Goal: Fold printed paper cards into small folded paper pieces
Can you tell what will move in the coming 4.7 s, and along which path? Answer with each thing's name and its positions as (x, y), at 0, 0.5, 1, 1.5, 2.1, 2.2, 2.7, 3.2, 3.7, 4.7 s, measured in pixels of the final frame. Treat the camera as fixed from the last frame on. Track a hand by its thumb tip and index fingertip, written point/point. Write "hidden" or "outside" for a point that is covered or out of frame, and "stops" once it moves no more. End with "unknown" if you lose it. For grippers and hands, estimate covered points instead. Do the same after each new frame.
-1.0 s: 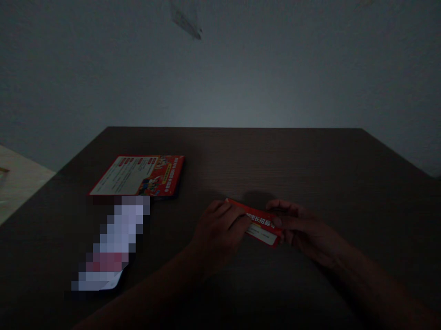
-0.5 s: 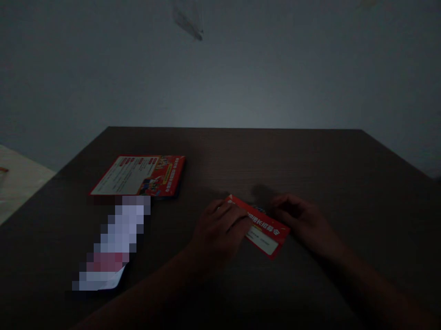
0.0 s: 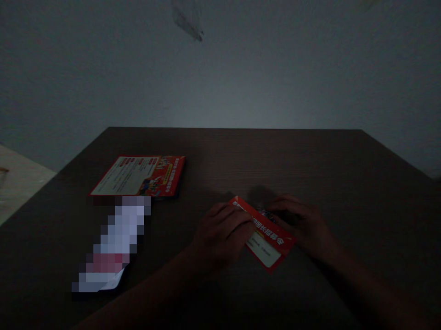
folded red printed paper card: (260, 233) (256, 224) (264, 221) (262, 232) (255, 228) (255, 228) (251, 224) (250, 218) (248, 213) (249, 214)
left hand: (252, 231)/(254, 229) (251, 234)/(252, 220) (233, 223)/(249, 201) (258, 253)/(265, 224) (257, 245)/(257, 222) (257, 244)/(257, 222) (255, 242)/(254, 223) (249, 238)/(252, 225) (248, 229)/(247, 227) (249, 224)/(245, 221)
right hand: (272, 217)/(267, 214) (284, 222)/(286, 220) (281, 204)/(282, 189) (269, 214)/(263, 204) (264, 255)/(253, 221) (263, 253)/(252, 223) (265, 242)/(253, 230) (266, 237)/(252, 228) (262, 230)/(252, 226) (259, 224)/(257, 221)

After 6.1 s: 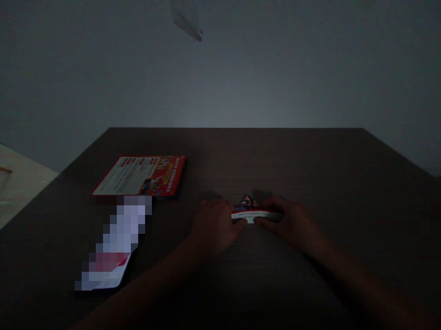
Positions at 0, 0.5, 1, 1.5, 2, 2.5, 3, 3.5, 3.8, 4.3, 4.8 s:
folded red printed paper card: (249, 212) (248, 212) (247, 211) (256, 202) (255, 202) (253, 203) (253, 204) (252, 205) (252, 205) (258, 218) (257, 215)
left hand: (244, 221)/(232, 222) (240, 221)/(227, 220) (232, 222)/(219, 219) (224, 222)/(213, 222) (247, 226)/(247, 218) (261, 240)/(257, 216) (262, 239)/(257, 213) (260, 239)/(257, 213) (261, 239)/(256, 214) (256, 236)/(256, 224) (247, 219)/(255, 211)
right hand: (261, 220)/(260, 211) (264, 219)/(264, 210) (267, 219)/(267, 209) (270, 216)/(269, 205) (269, 216)/(268, 209) (267, 216)/(266, 207) (266, 213)/(267, 205) (276, 218)/(275, 206) (279, 219)/(275, 208) (271, 206)/(261, 202) (269, 213)/(265, 204)

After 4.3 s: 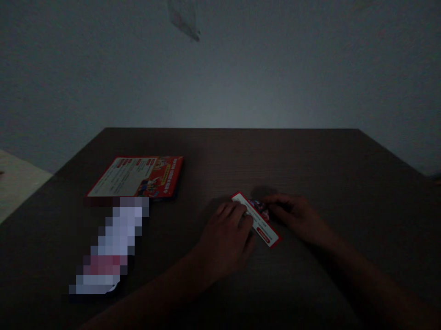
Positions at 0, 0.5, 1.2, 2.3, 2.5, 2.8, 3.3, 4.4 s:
folded red printed paper card: (256, 218) (255, 216) (251, 212) (257, 230) (256, 232) (257, 232) (254, 228) (251, 218)
left hand: (254, 237)/(254, 225) (245, 219)/(253, 211) (252, 213)/(255, 215) (257, 224)/(261, 230) (258, 226)/(261, 232) (258, 226)/(260, 232) (255, 221)/(258, 225) (244, 206)/(248, 220)
right hand: (269, 206)/(259, 203) (267, 213)/(263, 204) (265, 213)/(267, 218) (261, 214)/(270, 232) (260, 214)/(260, 226) (260, 213)/(259, 223) (263, 216)/(261, 219) (259, 232)/(252, 211)

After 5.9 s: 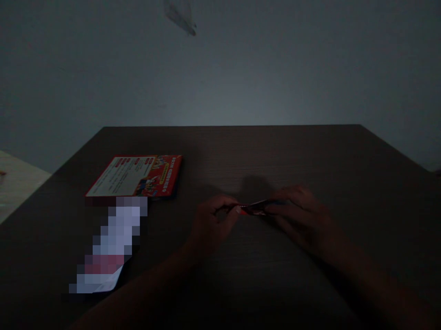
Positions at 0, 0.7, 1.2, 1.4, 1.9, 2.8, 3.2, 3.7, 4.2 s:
left hand: (239, 209)/(241, 208) (241, 220)/(241, 209) (230, 217)/(241, 210) (234, 232)/(242, 210) (238, 220)/(243, 217) (236, 213)/(238, 208) (235, 210)/(233, 197) (233, 206)/(230, 201) (237, 227)/(241, 216)
right hand: (274, 216)/(265, 213) (263, 231)/(251, 221) (255, 225)/(244, 222) (255, 224)/(245, 224) (254, 223)/(243, 221) (252, 222)/(244, 221) (251, 222)/(237, 213) (249, 222)/(236, 213) (250, 222)/(234, 210)

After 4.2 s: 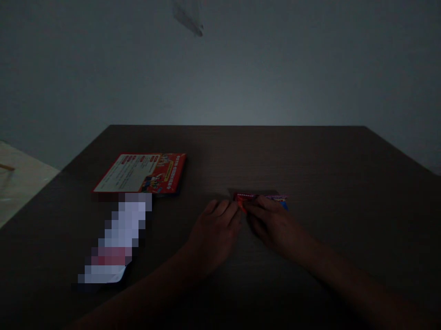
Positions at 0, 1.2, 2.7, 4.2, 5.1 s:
folded red printed paper card: (254, 201) (254, 201) (243, 206) (241, 206) (239, 205)
left hand: (240, 224)/(244, 214) (239, 231)/(250, 214) (255, 227)/(255, 226) (237, 232)/(248, 231) (236, 235)/(252, 229)
right hand: (252, 219)/(237, 208) (254, 219)/(239, 208) (261, 215)/(256, 199) (256, 222)/(257, 223) (256, 221)/(254, 221)

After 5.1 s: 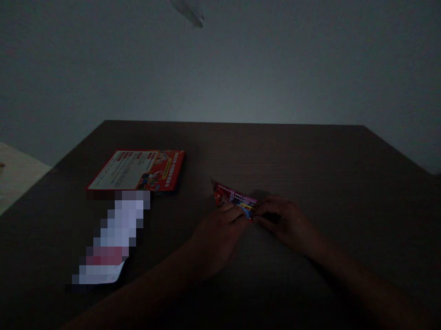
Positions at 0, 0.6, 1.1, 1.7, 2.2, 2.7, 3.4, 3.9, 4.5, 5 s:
folded red printed paper card: (239, 203) (241, 202) (241, 203) (240, 203) (244, 202) (250, 209) (250, 206) (250, 203) (250, 200) (249, 198)
left hand: (236, 233)/(252, 227) (237, 235)/(257, 220) (239, 233)/(256, 220) (236, 234)/(259, 219) (244, 228)/(257, 219) (232, 214)/(239, 210) (241, 224)/(243, 214) (246, 220)/(244, 209) (227, 209)/(241, 197) (227, 206)/(238, 196)
right hand: (256, 219)/(255, 220) (258, 217)/(257, 208) (257, 218)/(256, 205) (264, 214)/(260, 202) (263, 214)/(258, 205) (279, 203)/(278, 197) (266, 224)/(255, 208) (266, 219)/(255, 204) (269, 209)/(257, 199) (268, 205)/(258, 189)

